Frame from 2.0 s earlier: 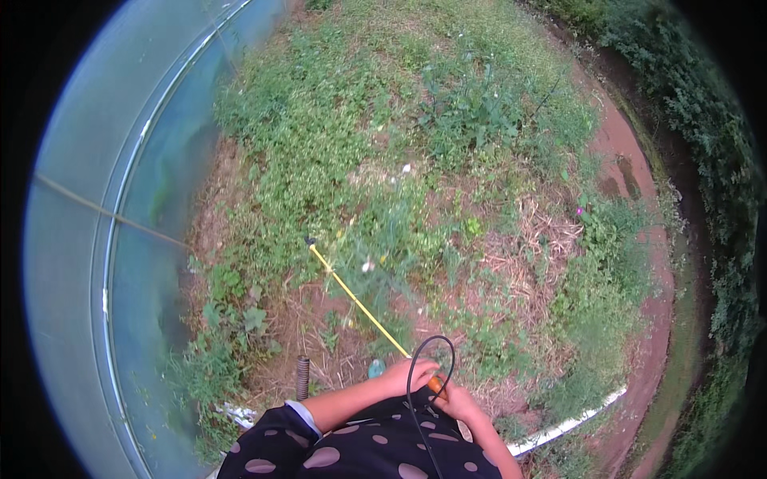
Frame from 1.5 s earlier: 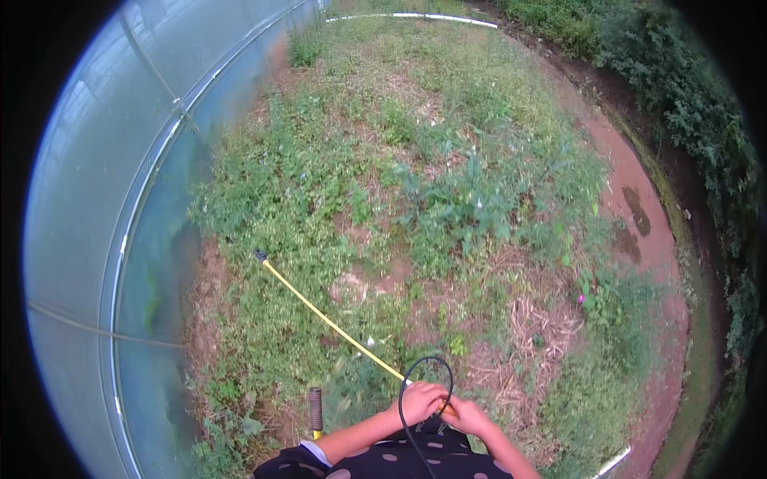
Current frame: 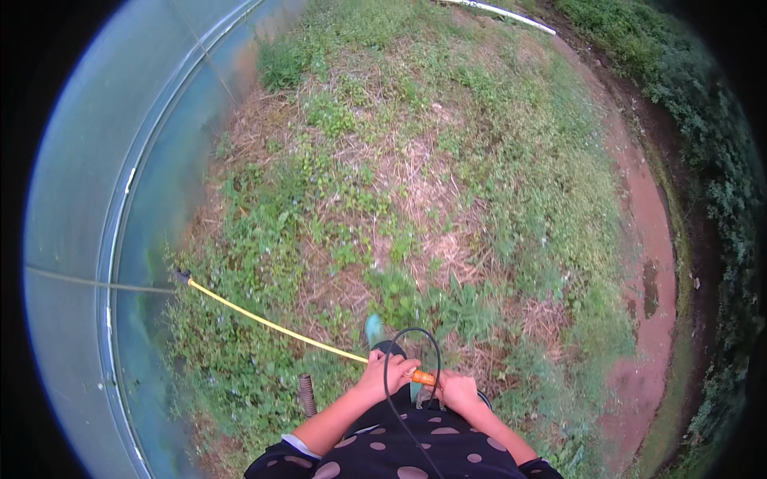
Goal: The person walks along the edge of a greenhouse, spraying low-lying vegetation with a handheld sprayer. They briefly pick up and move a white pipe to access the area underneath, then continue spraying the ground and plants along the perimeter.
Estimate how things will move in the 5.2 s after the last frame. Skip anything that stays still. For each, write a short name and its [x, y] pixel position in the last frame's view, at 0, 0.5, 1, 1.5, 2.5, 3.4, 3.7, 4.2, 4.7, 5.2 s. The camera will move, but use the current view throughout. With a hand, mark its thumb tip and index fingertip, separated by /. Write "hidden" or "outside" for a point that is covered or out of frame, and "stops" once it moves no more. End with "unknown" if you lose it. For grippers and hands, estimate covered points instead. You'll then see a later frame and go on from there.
yellow spray wand with orange handle: [306, 340] [325, 155] [347, 64] [379, 18] outside outside outside outside outside outside
left hand: [411, 378]/[416, 365] [413, 187]/[422, 177] [417, 78]/[420, 75] [429, 25]/[433, 22] outside outside outside outside stops
right hand: [430, 387]/[438, 379] [434, 206]/[439, 201] [434, 83]/[438, 82] [443, 33]/[445, 34] outside outside outside outside stops

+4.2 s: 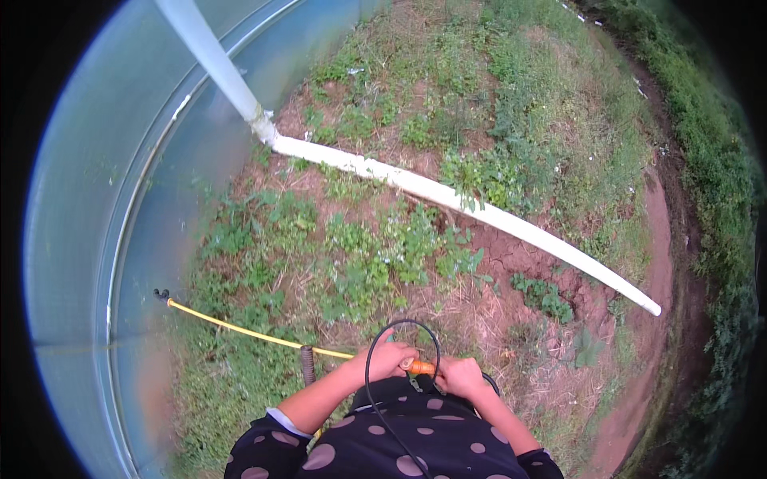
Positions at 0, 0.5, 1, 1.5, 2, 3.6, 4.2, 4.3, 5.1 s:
yellow spray wand with orange handle: [296, 346] [359, 154] [429, 89] [456, 34] [478, 10] outside outside outside outside
yellow pump lever with dark grip: [308, 369] [308, 369] [308, 369] [308, 369] [308, 369] [308, 369] [308, 369] [308, 369] outside
left hand: [404, 375]/[417, 357] [459, 206]/[469, 196] [483, 131]/[492, 127] [497, 62]/[504, 61] [516, 28]/[519, 29] [545, 1]/[547, 1] outside outside outside
right hand: [438, 375]/[439, 366] [482, 227]/[486, 221] [493, 145]/[499, 149] [504, 65]/[510, 70] [523, 32]/[526, 37] [549, 4]/[552, 7] outside/[558, 2] outside/[557, 2] outside

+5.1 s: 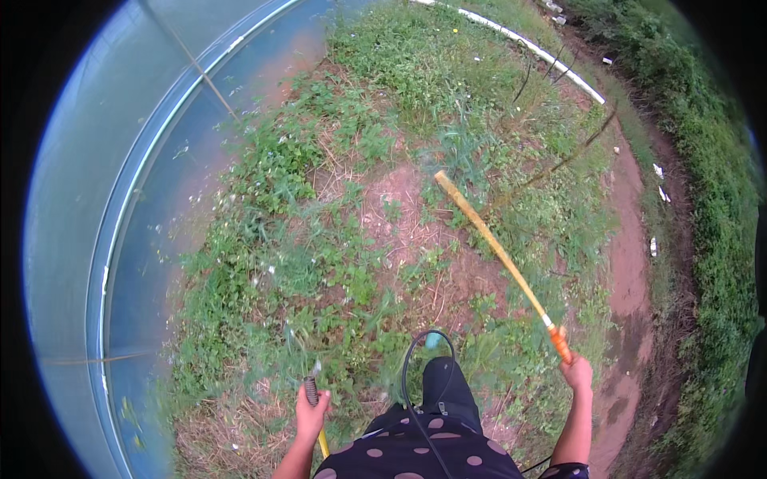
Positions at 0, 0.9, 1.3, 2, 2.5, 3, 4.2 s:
yellow spray wand with orange handle: [506, 260] [452, 80] [468, 65] [486, 44] [481, 26] [478, 16] outside
yellow pump lever with dark grip: [318, 420] [346, 118] [360, 51] [402, 36] [404, 15] outside outside
left hand: [327, 391]/[316, 380] [346, 104]/[343, 106] [364, 44]/[363, 48] [408, 30]/[405, 35] [407, 13]/[406, 16] outside outside
right hand: [559, 365]/[565, 358] [486, 117]/[496, 124] [494, 89]/[503, 101] [499, 56]/[504, 65] [490, 33]/[495, 41] [489, 21]/[494, 27] outside

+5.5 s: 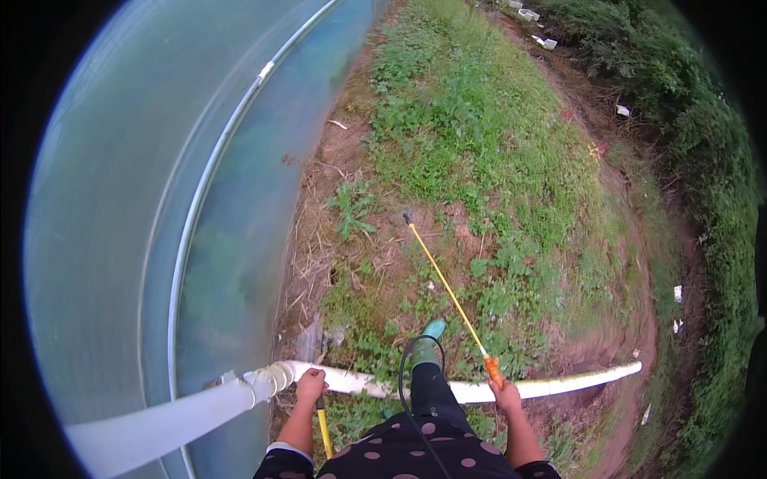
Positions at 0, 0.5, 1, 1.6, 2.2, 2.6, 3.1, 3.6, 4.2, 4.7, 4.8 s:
yellow spray wand with orange handle: [455, 301] [516, 202] [548, 164] [565, 131] [543, 89] [568, 93] [538, 77] [545, 64] [511, 34] [507, 18] [505, 15]
yellow pump lever with dark grip: [321, 413] [368, 281] [442, 146] [496, 99] [514, 75] [497, 81] [530, 31] [519, 37] [491, 17] outside outside
left hand: [322, 370]/[322, 373] [380, 239]/[378, 243] [456, 132]/[454, 134] [501, 91]/[498, 93] [518, 70]/[515, 73] [503, 74]/[496, 76] [523, 25]/[523, 29] [517, 36]/[517, 38] [488, 16]/[487, 17] outside outside
right hand: [490, 382]/[499, 387] [541, 270]/[546, 283] [564, 217]/[567, 230] [588, 165]/[592, 176] [575, 116]/[579, 126] [583, 111]/[587, 121] [566, 95]/[569, 103] [564, 79]/[568, 85] [536, 43]/[540, 48] [522, 24]/[526, 29] [520, 21]/[524, 25]

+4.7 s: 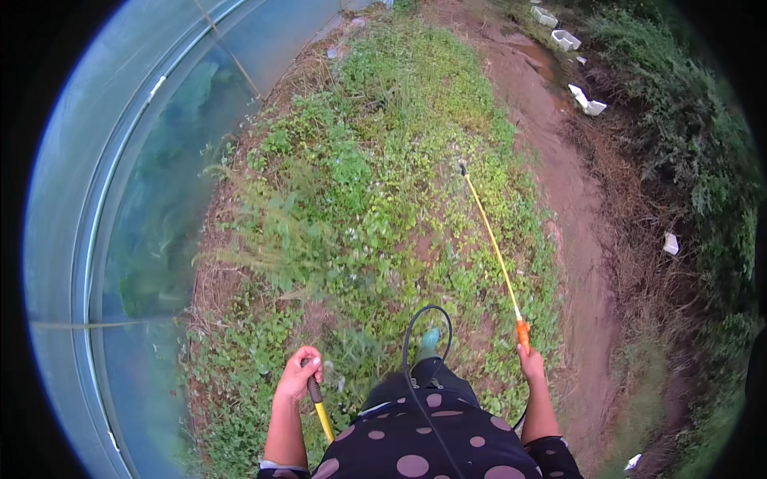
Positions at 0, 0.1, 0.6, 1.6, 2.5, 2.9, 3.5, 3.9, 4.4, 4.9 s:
yellow spray wand with orange handle: [500, 257] [498, 235] [447, 142] [447, 45] [440, 8] [446, 8] [446, 8] [452, 9] [466, 13] [463, 6]
yellow pump lever with dark grip: [319, 404] [308, 388] [347, 151] [407, 11] [404, 6] [404, 2] outside outside outside outside
left hand: [316, 359]/[316, 357] [294, 346]/[297, 343] [352, 134]/[361, 135] [407, 10]/[410, 14] [403, 4]/[402, 6] [406, 0]/[405, 3] outside outside outside outside
right hand: [519, 348]/[525, 356] [522, 321]/[529, 329] [508, 197]/[518, 208] [485, 61]/[493, 69] [466, 15]/[471, 20] [468, 13]/[474, 17] [467, 8]/[471, 11] [470, 11]/[473, 14] [484, 14]/[487, 18] [482, 8]/[486, 12]

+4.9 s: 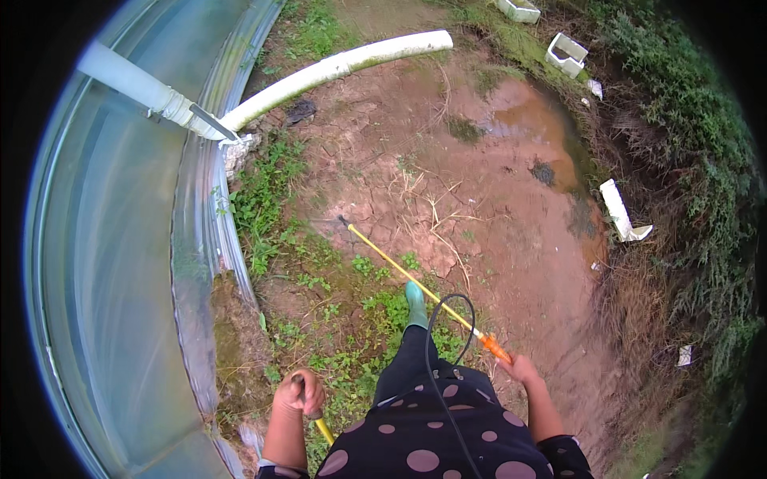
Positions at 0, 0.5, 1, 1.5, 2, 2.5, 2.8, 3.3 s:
yellow spray wand with orange handle: [428, 292] [417, 228] [400, 187] [391, 162] [468, 154] [499, 139] [495, 124] [505, 110]
yellow pump lever with dark grip: [316, 417] [349, 278] stops
white plastic drain pipe: [332, 67] [332, 67] [332, 67] [332, 67] [332, 67] [332, 67] [332, 67] [354, 78]
left hand: [288, 383]/[308, 394] [341, 225]/[339, 222] [459, 218]/[453, 209] [450, 186]/[455, 182] [429, 103]/[428, 102] [415, 68]/[418, 76] [407, 54]/[405, 71] [405, 48]/[403, 68]
right hand: [497, 361]/[507, 360] [478, 280]/[487, 275] [477, 228]/[483, 225] [461, 195]/[466, 191] [512, 192]/[518, 195] [537, 175]/[542, 178] [532, 155]/[536, 159] [539, 138]/[543, 141]

